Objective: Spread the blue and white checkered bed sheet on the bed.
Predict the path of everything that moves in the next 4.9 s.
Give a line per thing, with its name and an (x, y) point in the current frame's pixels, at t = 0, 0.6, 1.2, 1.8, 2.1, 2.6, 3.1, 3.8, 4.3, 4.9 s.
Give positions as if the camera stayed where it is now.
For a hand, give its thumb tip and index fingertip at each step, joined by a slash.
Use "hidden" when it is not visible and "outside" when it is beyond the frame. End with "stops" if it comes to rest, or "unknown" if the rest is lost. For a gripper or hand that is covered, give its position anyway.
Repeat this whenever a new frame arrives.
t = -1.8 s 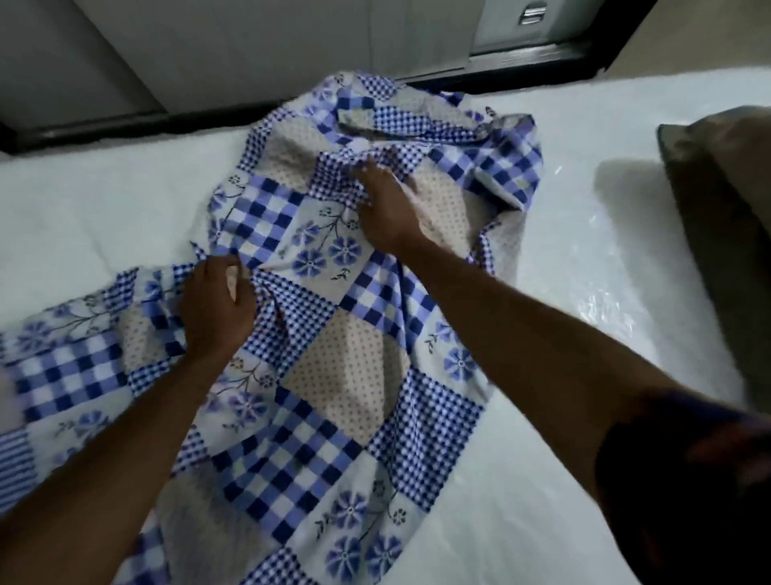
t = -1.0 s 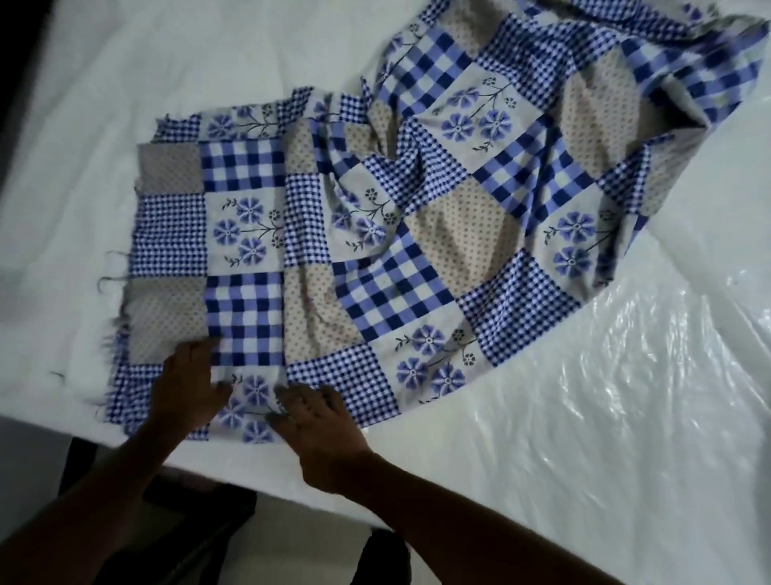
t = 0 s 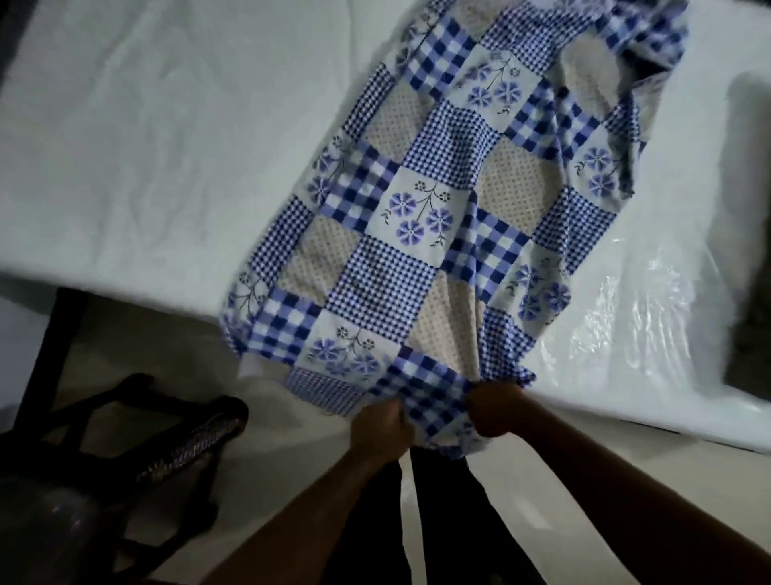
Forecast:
blue and white checkered bed sheet: (476, 205) (487, 195) (474, 202) (470, 206) (476, 212) (499, 208) (513, 190) (506, 194) (519, 172) (527, 154)
left hand: (408, 417)/(401, 417) (301, 319)/(291, 319) (278, 325)/(282, 323) (294, 342)/(282, 301) (356, 358)/(359, 311) (398, 312)/(359, 281) (497, 236)/(495, 206) (530, 98)/(527, 55) (569, 74)/(563, 34) (529, 24)/outside
right hand: (489, 428)/(487, 417) (349, 308)/(348, 304) (289, 294)/(317, 296) (453, 349)/(454, 369) (409, 369)/(423, 361) (715, 410)/(736, 402) (632, 288)/(644, 267) (687, 117)/(686, 104) (620, 60)/(628, 45) (718, 95)/(759, 91)

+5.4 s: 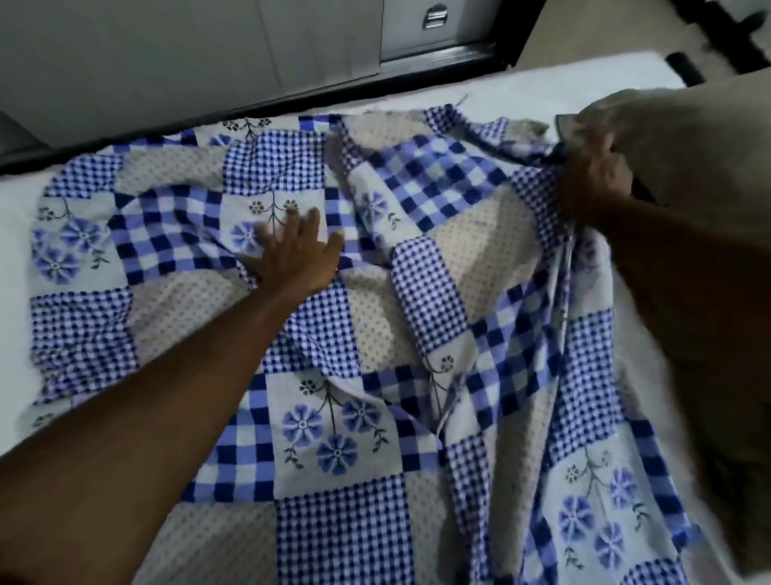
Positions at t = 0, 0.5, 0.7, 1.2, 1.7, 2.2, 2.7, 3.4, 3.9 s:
blue and white checkered bed sheet: (361, 368) (374, 380) (375, 387) (361, 448) (369, 495) (395, 499) (398, 453) (157, 565) outside
left hand: (344, 236)/(315, 210) (278, 245)/(233, 217) (312, 286)/(283, 248) outside outside outside outside outside outside
right hand: (565, 168)/(578, 149) (548, 246)/(554, 221) (525, 272)/(528, 233) (600, 581)/(646, 538) outside outside outside outside outside

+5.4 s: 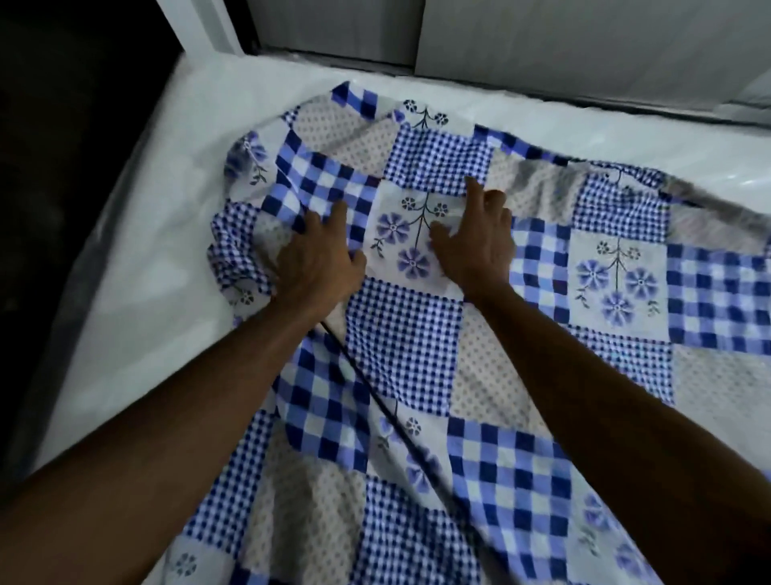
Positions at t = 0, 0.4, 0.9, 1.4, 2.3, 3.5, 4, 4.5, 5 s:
blue and white checkered bed sheet: (494, 380) (466, 352) (444, 319) (442, 357) (415, 459) (518, 461) (666, 445) (626, 352) (619, 314)
left hand: (360, 246)/(332, 202) (335, 188)/(328, 144) (337, 216)/(322, 207) (219, 315)/(203, 291) outside outside outside outside/(760, 304) outside/(765, 252)
right hand: (436, 226)/(467, 187) (472, 170)/(475, 160) (392, 199)/(403, 179) (348, 255)/(369, 236) outside outside outside outside outside

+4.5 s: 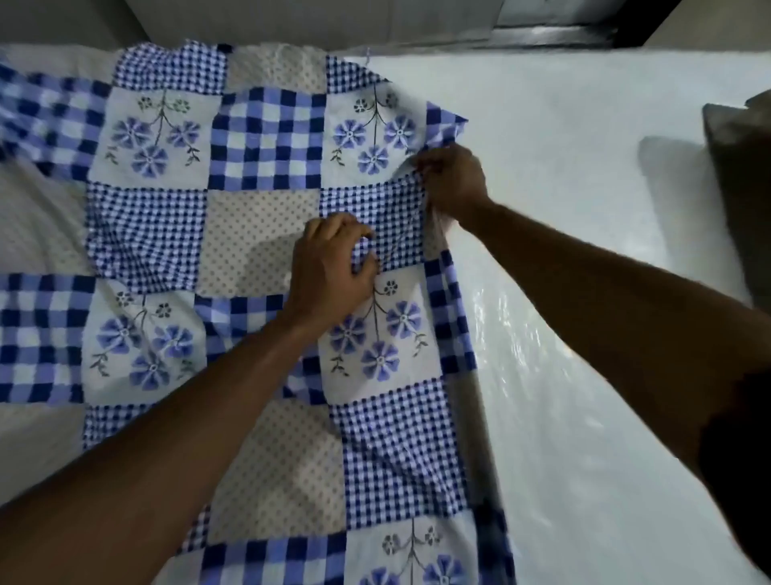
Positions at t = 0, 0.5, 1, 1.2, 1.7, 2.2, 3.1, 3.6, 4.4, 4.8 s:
blue and white checkered bed sheet: (229, 320) (240, 279) (254, 252) (251, 254) (278, 232) (293, 318) (219, 533) outside (156, 539) (147, 460)
left hand: (369, 253)/(364, 236) (393, 210)/(382, 179) (410, 190)/(405, 163) (425, 193)/(413, 149) (454, 171)/(430, 123) (456, 383)/(438, 348) outside outside outside/(258, 583) outside/(306, 565)
right hand: (429, 176)/(410, 163) (441, 101)/(431, 74) (461, 93)/(450, 61) (463, 77)/(448, 62) (474, 74)/(482, 24) (506, 285)/(510, 260) outside outside (383, 552)/(391, 486) (485, 454)/(510, 408)

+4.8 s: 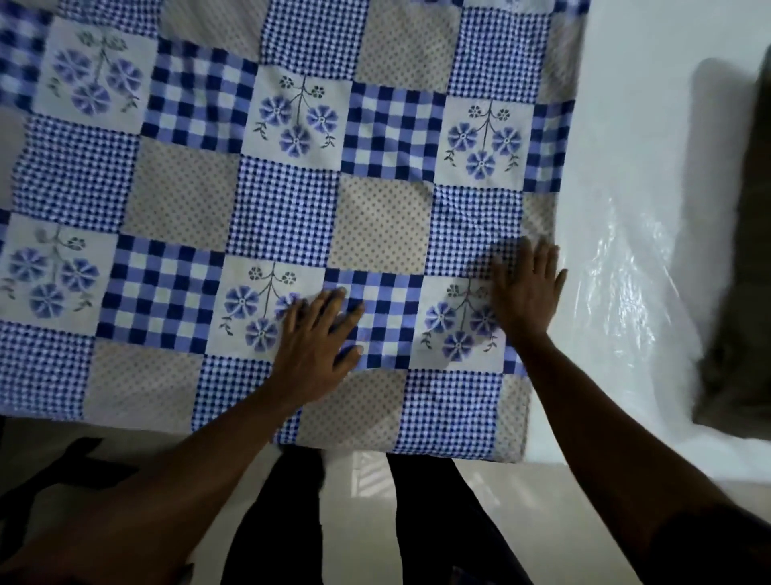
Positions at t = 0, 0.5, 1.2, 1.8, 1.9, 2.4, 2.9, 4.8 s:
blue and white checkered bed sheet: (265, 193) (169, 186) (4, 195) outside outside outside (3, 240) (5, 240)
left hand: (358, 343)/(354, 303) (73, 306)/(65, 289) outside outside outside outside outside outside
right hand: (499, 259)/(524, 240) (129, 304)/(144, 268) outside outside outside outside outside outside

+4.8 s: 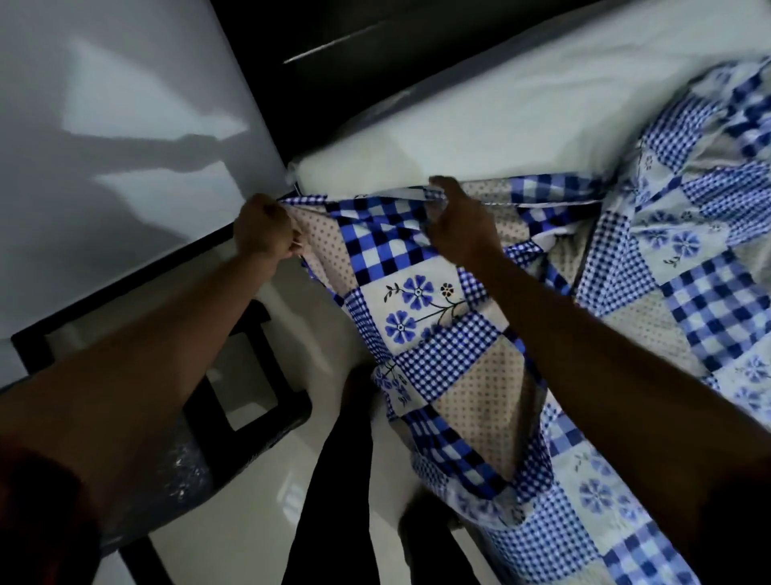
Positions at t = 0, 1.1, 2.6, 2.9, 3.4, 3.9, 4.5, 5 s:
blue and white checkered bed sheet: (596, 308) (568, 224) (645, 257) (635, 242) (639, 260) (668, 250) (631, 212) (633, 179)
left hand: (273, 208)/(286, 216) (360, 175)/(363, 168) (666, 83)/(655, 79) (642, 9)/outside (716, 97)/(708, 90) (734, 4)/outside (688, 60)/(689, 20) outside
right hand: (427, 228)/(430, 188) (450, 138)/(451, 123) (711, 160)/(723, 142) outside (731, 158)/(739, 155) outside (725, 47)/(767, 24) outside

